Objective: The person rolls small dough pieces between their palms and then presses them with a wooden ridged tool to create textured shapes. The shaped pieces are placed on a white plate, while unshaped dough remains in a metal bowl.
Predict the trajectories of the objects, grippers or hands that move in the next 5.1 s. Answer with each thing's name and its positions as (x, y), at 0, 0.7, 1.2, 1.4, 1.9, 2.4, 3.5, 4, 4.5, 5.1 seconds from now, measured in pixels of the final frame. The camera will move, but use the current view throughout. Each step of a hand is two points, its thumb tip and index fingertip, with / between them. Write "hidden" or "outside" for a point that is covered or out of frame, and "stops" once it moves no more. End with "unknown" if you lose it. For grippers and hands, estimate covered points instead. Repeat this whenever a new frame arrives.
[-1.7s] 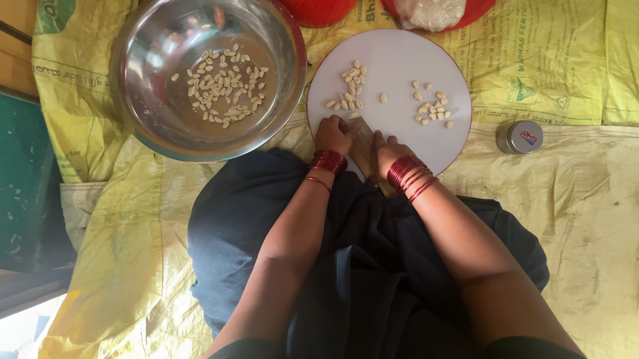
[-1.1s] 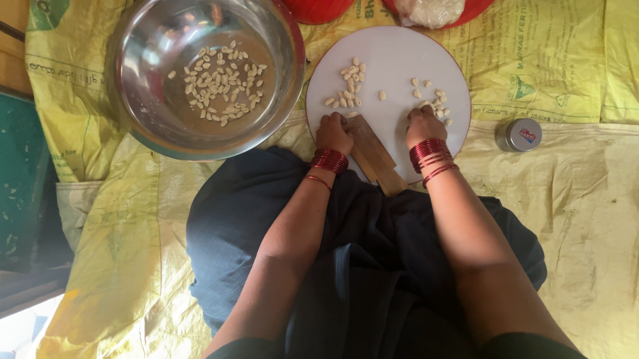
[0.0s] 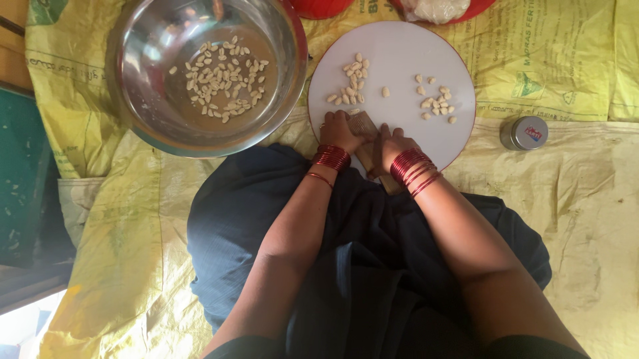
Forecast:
small dough piece: hidden hidden (365, 137) (360, 132) (357, 129) (348, 118) hidden hidden hidden hidden
left hand: (372, 140)/(346, 118) (373, 146)/(347, 119) (367, 132)/(346, 119) (363, 128)/(344, 119) (360, 142)/(345, 121) (350, 128)/(342, 122) (358, 135)/(349, 105) (357, 132)/(348, 119) (350, 128)/(352, 114) (369, 145)/(352, 113)
right hand: (370, 181)/(380, 126) (369, 182)/(383, 126) (369, 182)/(382, 128) (367, 181)/(382, 126) (369, 181)/(380, 123) (367, 183)/(378, 124) (377, 156)/(389, 121) (413, 125)/(421, 118) (368, 142)/(363, 137) (372, 182)/(381, 121)

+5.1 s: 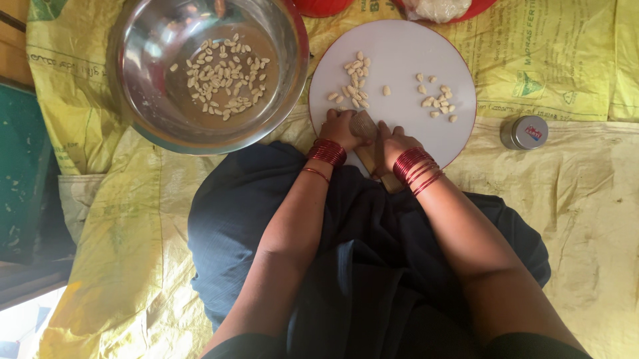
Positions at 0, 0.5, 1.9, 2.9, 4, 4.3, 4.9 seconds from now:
small dough piece: (435, 114) (435, 114) (435, 114) (435, 114) (382, 132) (371, 136) (365, 140)
left hand: (371, 144)/(354, 112) (372, 151)/(354, 113) (343, 108)/(342, 113) (349, 129)/(343, 105) (352, 128)/(344, 121) (355, 128)/(347, 120) (365, 130)/(347, 120)
right hand: (374, 182)/(383, 120) (373, 182)/(382, 120) (371, 180)/(379, 121) (371, 180)/(377, 123) (406, 126)/(406, 122) (372, 142)/(368, 135) (373, 174)/(386, 124)

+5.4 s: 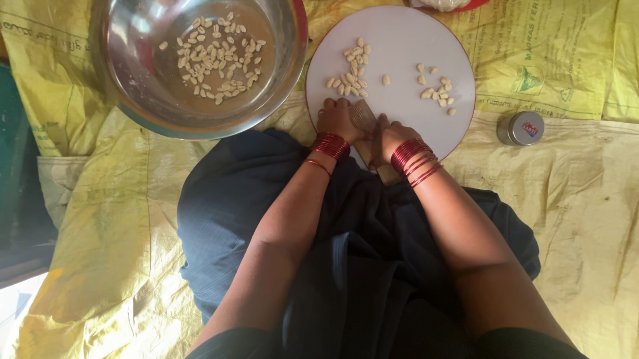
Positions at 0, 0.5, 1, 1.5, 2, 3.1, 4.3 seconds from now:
small dough piece: (365, 130) (366, 132) (361, 122) (360, 120) (350, 101) hidden hidden
left hand: (372, 140)/(347, 106) (371, 128)/(347, 105) (363, 117)/(345, 106) (363, 130)/(345, 107) (347, 115)/(345, 109) stops
right hand: (372, 172)/(384, 118) (373, 172)/(383, 114) (371, 171)/(384, 114) (373, 172)/(383, 111) (371, 173)/(383, 111) (407, 117)/(406, 112) (366, 135)/(362, 129)

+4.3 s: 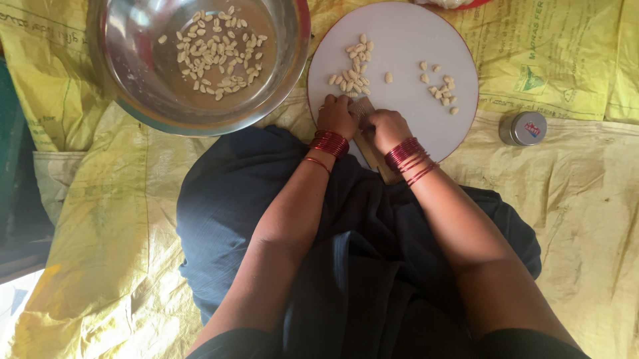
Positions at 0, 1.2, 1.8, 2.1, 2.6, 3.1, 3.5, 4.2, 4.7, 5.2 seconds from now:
small dough piece: hidden hidden (363, 122) (359, 116) (353, 108) hidden hidden hidden hidden hidden
small dough piece: (454, 111) (454, 111) (454, 111) (454, 111) (454, 111) (454, 111) (454, 111) (411, 116) (379, 120) (372, 131)
left hand: (351, 115)/(349, 102) (376, 134)/(349, 103) (366, 116)/(349, 102) (359, 110)/(348, 105) (353, 116)/(337, 100) (342, 111)/(340, 93) (344, 113)/(350, 85) (352, 114)/(353, 104) stops
right hand: (366, 134)/(363, 128) (374, 167)/(387, 113) (373, 167)/(386, 112) (374, 169)/(387, 111) (373, 167)/(387, 110) (372, 166)/(386, 111) (373, 164)/(386, 110) (447, 111)/(463, 105) (383, 123)/(379, 116) (374, 158)/(390, 111)

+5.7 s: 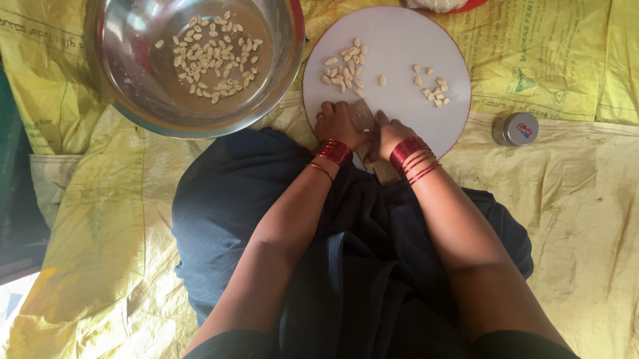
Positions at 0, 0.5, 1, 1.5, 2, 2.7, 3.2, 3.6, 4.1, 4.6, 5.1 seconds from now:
small dough piece: (365, 132) (362, 133) (360, 133) (353, 122) hidden hidden hidden hidden hidden hidden hidden
small dough piece: (438, 103) (438, 103) (438, 103) (438, 103) (438, 103) (438, 103) (422, 107) (409, 111) hidden hidden hidden
left hand: (372, 136)/(344, 105) (370, 136)/(341, 108) (364, 132)/(340, 110) (350, 117)/(339, 112) (352, 111)/(336, 115) (348, 113)/(334, 112) (353, 114)/(337, 112) (355, 119)/(338, 113) (354, 119)/(338, 112) (370, 136)/(340, 110) (367, 139)/(342, 108)
right hand: (366, 165)/(382, 109) (366, 166)/(385, 110) (366, 169)/(384, 110) (366, 169)/(384, 111) (366, 168)/(383, 109) (386, 131)/(403, 101) (420, 116)/(428, 105) (399, 117)/(399, 112) (359, 138)/(354, 123) (366, 174)/(378, 121) (367, 174)/(378, 122)

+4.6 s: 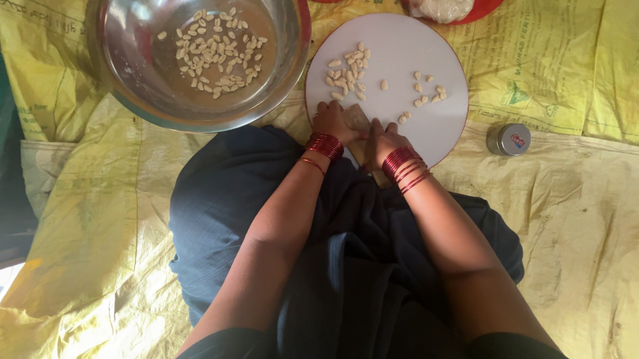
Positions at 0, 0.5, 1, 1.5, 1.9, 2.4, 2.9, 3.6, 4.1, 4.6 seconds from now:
left hand: (368, 138)/(340, 110) (365, 140)/(341, 109) (360, 124)/(342, 108) (353, 107)/(342, 108) (344, 102)/(338, 106) (350, 118)/(337, 112) (350, 118)/(338, 111) (349, 119)/(337, 109) (364, 128)/(337, 108) (366, 142)/(338, 105)
right hand: (362, 175)/(376, 124) (363, 175)/(377, 124) (362, 175)/(377, 120) (365, 175)/(379, 119) (364, 174)/(377, 119) (381, 127)/(391, 115) (401, 118)/(399, 113) (365, 133)/(367, 131) (361, 170)/(381, 114) (361, 171)/(383, 117)

